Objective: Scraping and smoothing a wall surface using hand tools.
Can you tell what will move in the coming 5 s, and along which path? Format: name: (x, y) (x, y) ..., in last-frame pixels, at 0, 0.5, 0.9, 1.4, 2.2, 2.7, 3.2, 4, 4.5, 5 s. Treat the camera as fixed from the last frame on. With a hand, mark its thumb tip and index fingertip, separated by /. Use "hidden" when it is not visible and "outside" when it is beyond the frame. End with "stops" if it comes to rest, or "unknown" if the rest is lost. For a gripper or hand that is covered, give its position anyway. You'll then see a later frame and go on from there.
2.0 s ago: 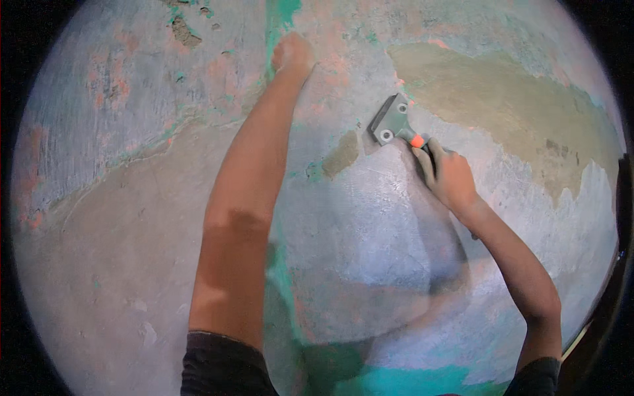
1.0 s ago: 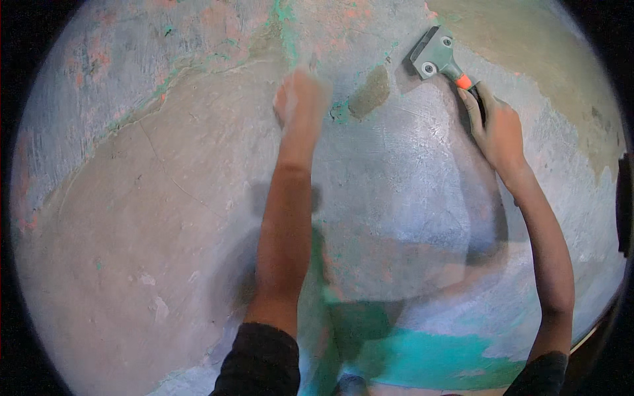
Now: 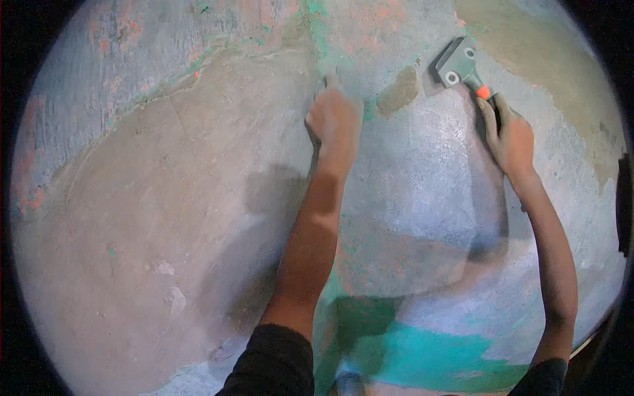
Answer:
orange-handled wall scraper: (483, 92) (456, 82) (352, 48) (343, 42) (340, 42) (342, 42) (343, 46) (350, 33) (356, 40) (357, 45)
folded grey sandpaper: (332, 79) (349, 121) (353, 128) (353, 128) (356, 129) (353, 137) stops
left hand: (340, 90)/(330, 80) (355, 135)/(349, 124) (361, 145)/(356, 139) (362, 142)/(357, 136) (361, 144)/(357, 140) (360, 149)/(356, 146) stops
right hand: (483, 103)/(490, 101) (464, 92)/(471, 82) (374, 53)/(382, 47) (362, 48)/(373, 41) (356, 50)/(365, 44) (360, 52)/(370, 42) (358, 52)/(371, 42) (367, 44)/(376, 35) (372, 45)/(380, 35) (368, 49)/(380, 38)

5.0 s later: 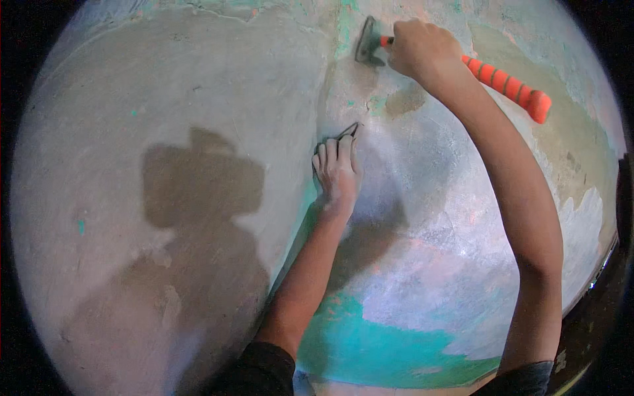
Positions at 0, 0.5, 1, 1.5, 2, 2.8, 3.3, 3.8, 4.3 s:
orange-handled wall scraper: (384, 42) (390, 53) (412, 55) (398, 40) (399, 44) (395, 36) (399, 28) (396, 14) (383, 17)
right hand: (397, 48)/(408, 43) (404, 62)/(414, 53) (422, 65)/(433, 60) (412, 53)/(424, 48) (415, 56)/(424, 55) (412, 48)/(420, 43) (407, 34)/(417, 29) (407, 23)/(415, 20) (395, 15)/(405, 10)

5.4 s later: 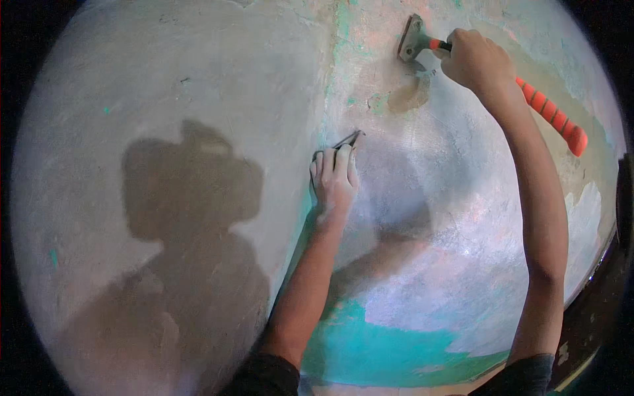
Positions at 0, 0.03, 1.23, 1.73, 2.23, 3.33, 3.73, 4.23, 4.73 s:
orange-handled wall scraper: (435, 44) (433, 41) (391, 89) (385, 86) (389, 89) (457, 288) (452, 292) stops
folded grey sandpaper: (348, 142) (347, 141) (347, 141) (348, 141) (347, 142) (349, 180) (340, 183) (386, 243) (395, 239)
left hand: (352, 154)/(348, 148) (352, 154)/(348, 148) (352, 154)/(348, 147) (351, 155)/(349, 146) (353, 154)/(348, 148) (352, 183)/(346, 172) (347, 185)/(337, 180) (392, 243)/(388, 239) (411, 163)/(406, 160)
right hand: (439, 49)/(451, 46) (441, 48)/(453, 46) (409, 98)/(413, 97) (409, 98)/(409, 96) (400, 99)/(413, 97) (452, 288)/(446, 291) (449, 291)/(446, 293) stops

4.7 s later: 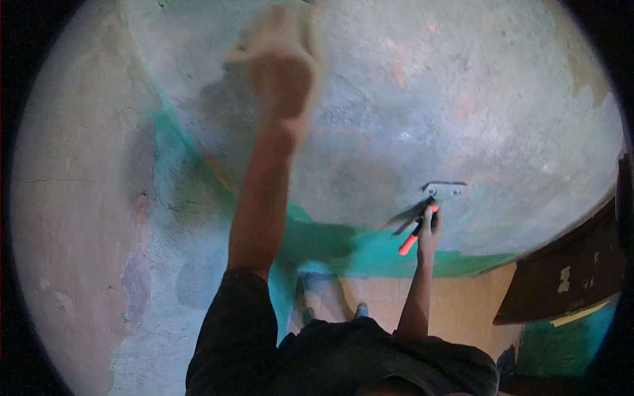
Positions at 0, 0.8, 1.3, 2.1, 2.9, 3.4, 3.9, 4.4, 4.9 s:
orange-handled wall scraper: (434, 209) (445, 213) (456, 211) (462, 206) (464, 205) (465, 208) (461, 212) (458, 213) (455, 215)
folded grey sandpaper: (331, 151) (350, 142) (292, 197) (288, 186) (245, 195) (243, 175) (272, 159) (277, 180) (435, 156)
left hand: (313, 36)/(305, 33) (360, 137)/(349, 132) (297, 192)/(295, 195) (284, 188)/(279, 187) (247, 193)/(242, 189) (248, 178)/(247, 177) (275, 162)/(274, 166) (279, 177)/(276, 176) (433, 162)/(435, 160)
right hand: (429, 209)/(425, 208) (441, 213)/(436, 212) (452, 211)/(447, 213) (459, 202)/(453, 201) (463, 201)/(461, 199) (463, 205)/(463, 202) (457, 210)/(452, 209) (455, 210)/(449, 210) (454, 211)/(446, 212)

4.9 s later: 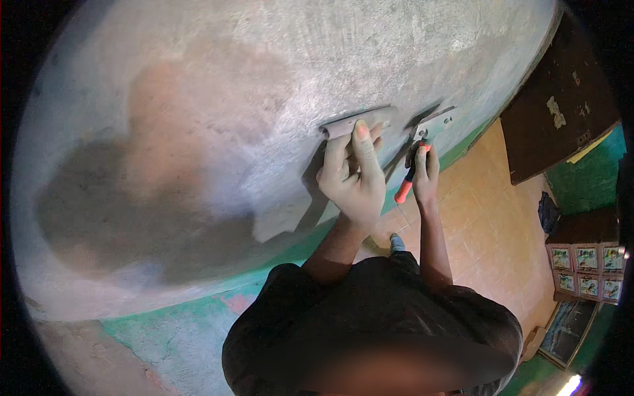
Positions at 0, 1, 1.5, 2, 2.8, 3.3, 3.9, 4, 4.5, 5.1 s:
orange-handled wall scraper: (425, 148) (427, 145) (419, 158) (428, 165) (396, 171) (410, 172) (415, 185) (412, 189) (427, 154) (428, 146)
folded grey sandpaper: (355, 123) (381, 135) (293, 239) (284, 231) (282, 232) (282, 232) (282, 232) (281, 234) (298, 226) (356, 181)
left hand: (357, 135)/(358, 128) (383, 150)/(383, 144) (288, 243)/(291, 238) (272, 240)/(284, 239) (272, 241)/(276, 238) (272, 240)/(279, 241) (270, 243)/(275, 237) (268, 243)/(273, 237) (293, 237)/(291, 232) (355, 189)/(354, 185)
right hand: (421, 146)/(413, 150) (423, 146)/(414, 148) (413, 160)/(415, 159) (420, 170)/(423, 164) (389, 178)/(395, 174) (403, 177)/(406, 181) (410, 186)/(410, 193) (409, 190)/(410, 197) (419, 159)/(419, 163) (421, 149)/(416, 155)

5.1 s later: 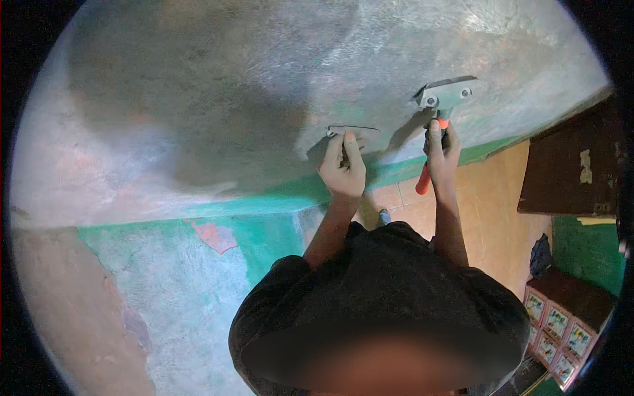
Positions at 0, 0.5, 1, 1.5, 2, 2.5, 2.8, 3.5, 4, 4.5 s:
orange-handled wall scraper: (442, 124) (439, 123) (429, 125) (411, 126) (400, 138) (401, 144) (385, 152) (344, 175) (344, 183) (340, 178)
folded grey sandpaper: (352, 132) (342, 134) (318, 161) (309, 164) (258, 191) (295, 178) (302, 164) (238, 182) stops
left hand: (348, 139)/(349, 135) (339, 141)/(342, 139) (314, 165)/(318, 160) (306, 170)/(310, 168) (255, 191)/(258, 188) (292, 181)/(298, 180) (299, 169)/(304, 167) (230, 186)/(240, 184) stops
right hand: (432, 123)/(426, 128) (429, 121)/(424, 125) (422, 128)/(416, 126) (403, 128)/(402, 123) (392, 139)/(391, 127) (398, 142)/(399, 130) (376, 152)/(379, 144) (335, 176)/(341, 177) (333, 179)/(339, 180) (331, 175)/(336, 175)

